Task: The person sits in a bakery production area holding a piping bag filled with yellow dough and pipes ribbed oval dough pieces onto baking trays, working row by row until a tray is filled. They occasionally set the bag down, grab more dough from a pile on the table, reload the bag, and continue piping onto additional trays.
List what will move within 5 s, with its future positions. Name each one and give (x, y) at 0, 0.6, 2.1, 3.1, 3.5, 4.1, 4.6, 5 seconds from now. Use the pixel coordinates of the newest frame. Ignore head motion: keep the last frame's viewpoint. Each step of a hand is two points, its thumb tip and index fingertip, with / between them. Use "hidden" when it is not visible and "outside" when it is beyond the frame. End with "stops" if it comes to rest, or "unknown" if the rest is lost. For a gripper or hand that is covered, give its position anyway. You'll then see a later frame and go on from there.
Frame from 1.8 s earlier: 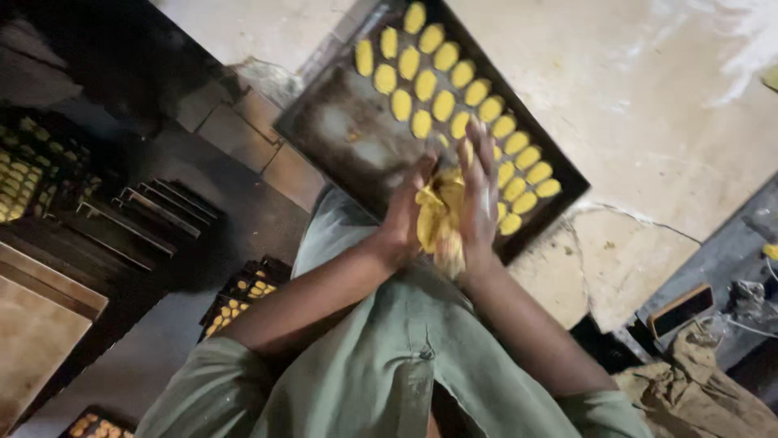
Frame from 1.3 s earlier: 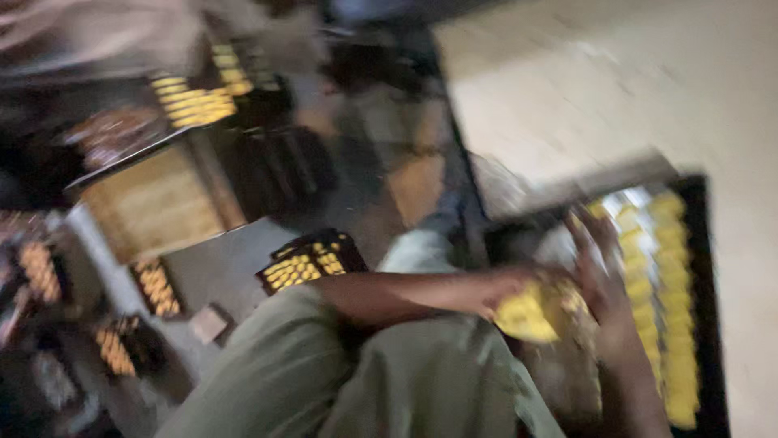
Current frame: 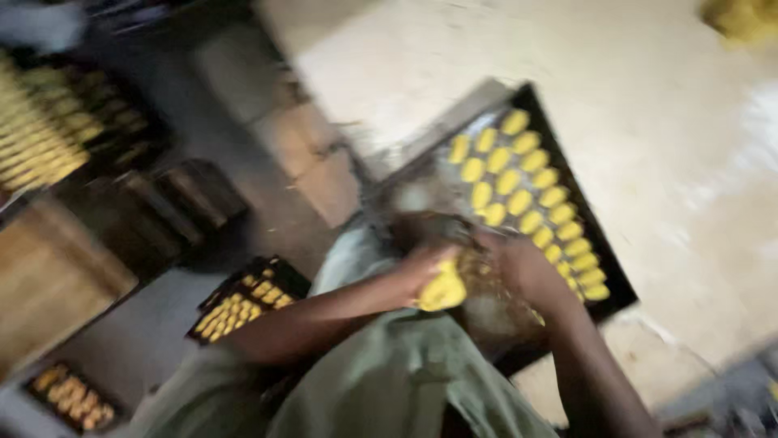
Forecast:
metal piping nozzle with yellow dough: (445, 280) (448, 250) (476, 332) (488, 356) (485, 372) (497, 357) (489, 324) (453, 268)
left hand: (456, 258)/(474, 249) (450, 209)/(463, 215) (479, 285)/(494, 292) (501, 317)/(513, 331) (506, 337)/(516, 356) (511, 324)/(526, 342) (507, 283)/(514, 295) (485, 230)/(495, 236)
right hand: (483, 259)/(471, 229) (464, 222)/(465, 202) (499, 292)/(501, 278) (512, 341)/(511, 328) (514, 356)/(519, 349) (536, 375)/(541, 345) (520, 388)/(570, 339) (523, 255)/(569, 223)

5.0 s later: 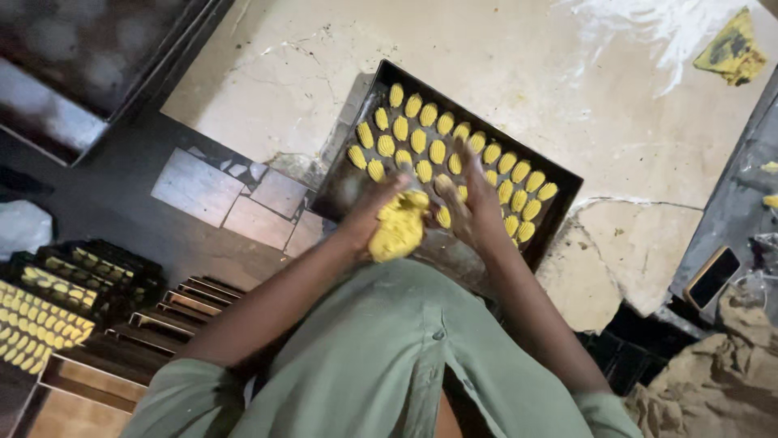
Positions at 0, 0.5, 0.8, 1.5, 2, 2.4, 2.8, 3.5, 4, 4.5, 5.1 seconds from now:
metal piping nozzle with yellow dough: (400, 223) (368, 220) (418, 245) (400, 265) (380, 224) (360, 213) (372, 211) (403, 228) (433, 248) (454, 263) (476, 267)
left hand: (402, 179)/(420, 182) (375, 182)/(387, 192) (430, 207)/(449, 226) (391, 232)/(407, 239) (371, 189)/(395, 197) (352, 182)/(374, 178) (358, 176)/(381, 176) (385, 195)/(404, 196) (413, 220)/(425, 217) (434, 234)/(449, 234) (458, 243)/(473, 242)
right hand: (446, 183)/(465, 141) (418, 187)/(447, 138) (446, 219)/(463, 167) (446, 191)/(447, 177) (395, 182)/(394, 162) (377, 196)/(363, 167) (368, 171)/(360, 161) (387, 197)/(392, 190) (412, 213)/(415, 206) (431, 231)/(437, 224) (469, 257)/(467, 244)

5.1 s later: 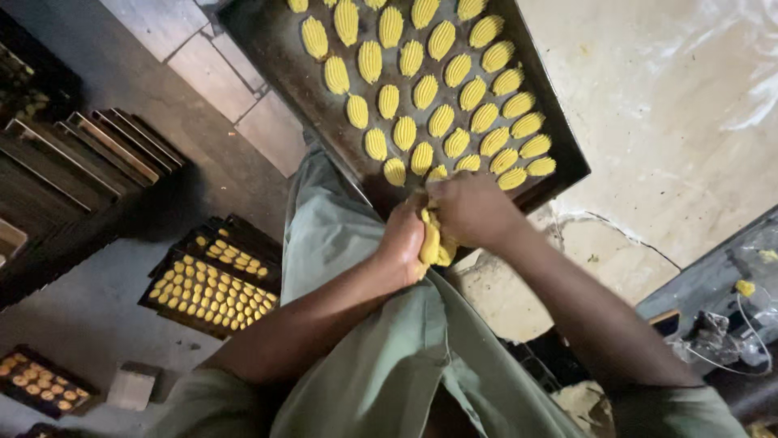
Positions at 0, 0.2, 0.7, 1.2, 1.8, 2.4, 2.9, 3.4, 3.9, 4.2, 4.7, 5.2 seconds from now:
metal piping nozzle with yellow dough: (434, 234) (436, 253) (443, 275) (440, 222) (345, 153) (326, 129) (339, 120) (366, 153) (386, 170) (398, 200) (417, 219) (434, 236)
left hand: (427, 197)/(444, 203) (424, 209)/(442, 217) (440, 231)/(458, 244) (438, 174)/(457, 185) (340, 101)/(363, 125) (329, 84)/(354, 96) (327, 79)/(351, 82) (349, 110)/(377, 113) (365, 136)/(388, 134) (375, 161)/(398, 158) (392, 182)/(414, 181) (411, 203)/(431, 198)
right hand: (432, 220)/(436, 203) (426, 212)/(433, 207) (442, 237)/(450, 232) (446, 261)/(481, 193) (366, 15)/outside (350, 113)/(346, 63) (337, 75)/(332, 54) (364, 116)/(363, 101) (383, 154)/(381, 134) (380, 156)/(380, 144) (405, 190)/(399, 178) (416, 216)/(417, 200)

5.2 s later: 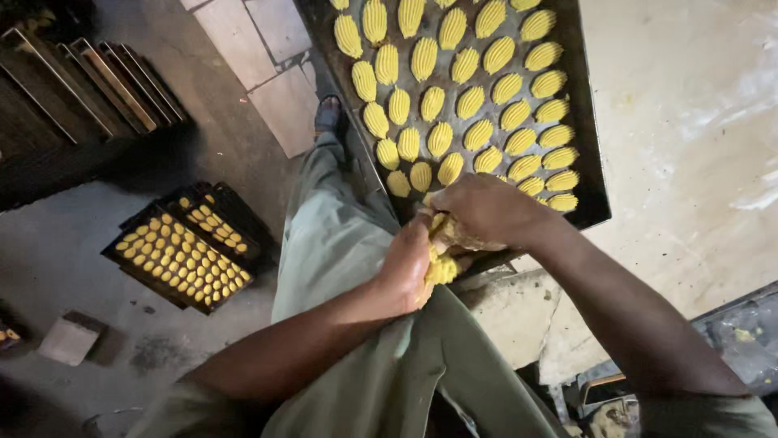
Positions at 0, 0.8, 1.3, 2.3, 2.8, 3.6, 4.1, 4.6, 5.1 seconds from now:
metal piping nozzle with yellow dough: (441, 249) (415, 144) (374, 101) (392, 152) (457, 185) (475, 174) (491, 271) (446, 279) (447, 222)
dark baking tray of piped dough ovals: (462, 103) (462, 103) (462, 103) (462, 103) (462, 103) (462, 103) (462, 103) (462, 103) (451, 88)
left hand: (424, 212)/(445, 210) (402, 114)/(440, 120) (357, 57)/(384, 71) (383, 115)/(414, 117) (467, 136)/(477, 154) (483, 185)/(493, 172) (495, 280)/(495, 263) (482, 264)/(458, 298) (489, 196)/(456, 244)
right hand: (430, 225)/(434, 209) (428, 194)/(436, 141) (378, 71)/(380, 58) (403, 140)/(402, 106) (470, 256)/(539, 188) (481, 199)/(601, 209) (567, 295)/(547, 248) (482, 315)/(598, 281) (487, 251)/(485, 256)

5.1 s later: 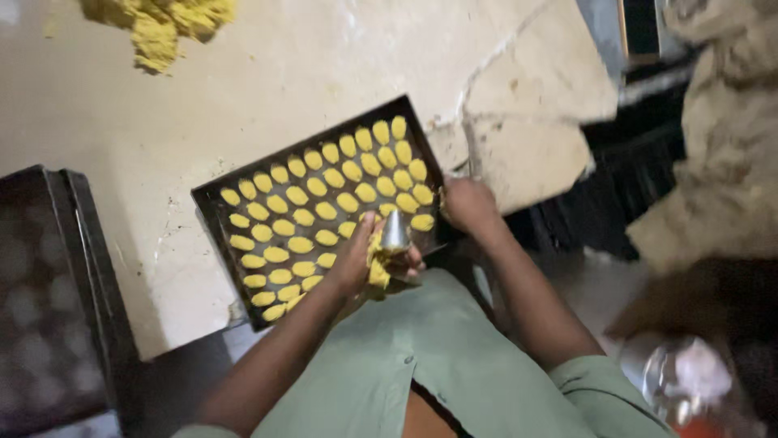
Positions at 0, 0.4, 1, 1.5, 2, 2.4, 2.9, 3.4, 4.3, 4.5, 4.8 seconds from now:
metal piping nozzle with yellow dough: (388, 246) (386, 292) (458, 333) (498, 350) (474, 341) (369, 291) (239, 323) (254, 328) (278, 279) (284, 263) (308, 262)
dark baking tray of piped dough ovals: (326, 209) (401, 250) (468, 430) (484, 411) (484, 411) (484, 411) hidden hidden hidden hidden hidden
dark baking tray with pale round marks: (43, 304) (43, 304) (43, 304) (43, 304) (43, 304) (43, 304) (43, 304) outside (354, 72) (463, 83) (427, 152)
left hand: (370, 216)/(407, 237) (394, 270)/(413, 286) (459, 335)/(467, 331) (496, 361)/(492, 353) (476, 357)/(473, 344) (378, 307)/(381, 278) (238, 313)/(246, 301) (245, 311)/(254, 299) (286, 252)/(293, 247) (289, 245)/(296, 239) (306, 246)/(319, 239)
right hand: (443, 189)/(451, 187) (475, 339)/(492, 335) outside (528, 423)/(511, 416) (551, 391)/(520, 371) (439, 291)/(397, 273) (172, 331)/(166, 320) (99, 369)/(109, 355) (397, 208)/(408, 203) (445, 161)/(446, 156) (385, 258)/(387, 244)

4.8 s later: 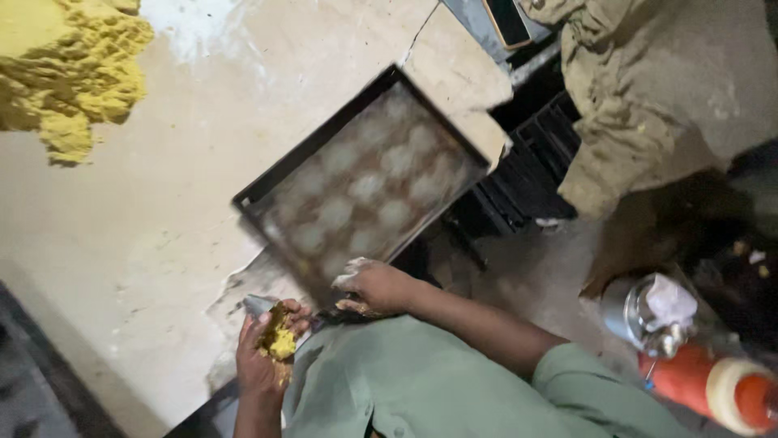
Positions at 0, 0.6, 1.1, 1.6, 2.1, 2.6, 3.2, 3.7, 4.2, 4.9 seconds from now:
metal piping nozzle with yellow dough: (275, 330) (333, 327) (313, 273) (294, 255) (286, 241) (305, 228) (327, 224) (340, 222) (352, 214) (339, 255)
dark baking tray with pale round marks: (362, 189) (332, 219) (313, 225) stops
left hand: (268, 315)/(280, 303) (317, 312)/(336, 300) (295, 257)/(314, 247) (285, 244)/(303, 241) (272, 231)/(295, 222) (298, 217)/(323, 209) (319, 210)/(343, 208) (333, 205)/(357, 202) (338, 195)/(360, 189) (313, 242)/(330, 230)
right hand: (351, 301)/(350, 287) (426, 163)/(429, 150) (309, 275)/(284, 246) (286, 243)/(284, 232) (279, 236)/(275, 226) (285, 222)/(286, 213) (302, 211)/(306, 203) (313, 207)/(315, 197) (326, 200)/(333, 191) (355, 257)/(311, 217)

